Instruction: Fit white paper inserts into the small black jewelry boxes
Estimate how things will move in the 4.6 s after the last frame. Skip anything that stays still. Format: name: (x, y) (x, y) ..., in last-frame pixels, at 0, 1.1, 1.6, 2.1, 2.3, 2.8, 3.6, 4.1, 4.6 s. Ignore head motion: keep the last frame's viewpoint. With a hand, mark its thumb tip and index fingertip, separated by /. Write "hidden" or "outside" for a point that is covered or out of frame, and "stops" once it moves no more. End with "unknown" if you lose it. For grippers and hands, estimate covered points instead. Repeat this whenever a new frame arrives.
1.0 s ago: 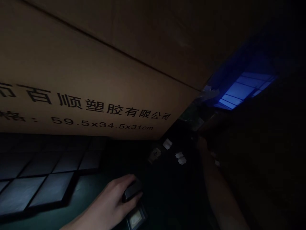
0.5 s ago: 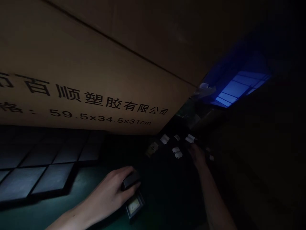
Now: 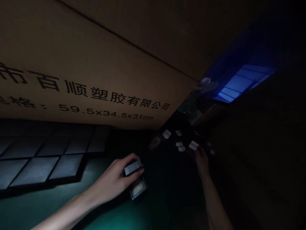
small black hinged jewelry box: (136, 180) (129, 178) (129, 177) (128, 177) (127, 176) (128, 169) (126, 162) (127, 154) (129, 154)
white paper insert: (212, 152) (212, 152) (210, 152) (207, 152) (201, 153) (155, 175) (128, 160) (130, 158) (138, 159)
left hand: (144, 169)/(142, 168) (133, 150)/(131, 159) unknown
right hand: (196, 149)/(196, 145) (171, 133)/(172, 125) (202, 139)/(201, 137) (207, 152)/(206, 151) (202, 153)/(203, 151) (161, 183)/(156, 177) (134, 165)/(128, 163) (135, 157)/(137, 158) (139, 160)/(139, 156)

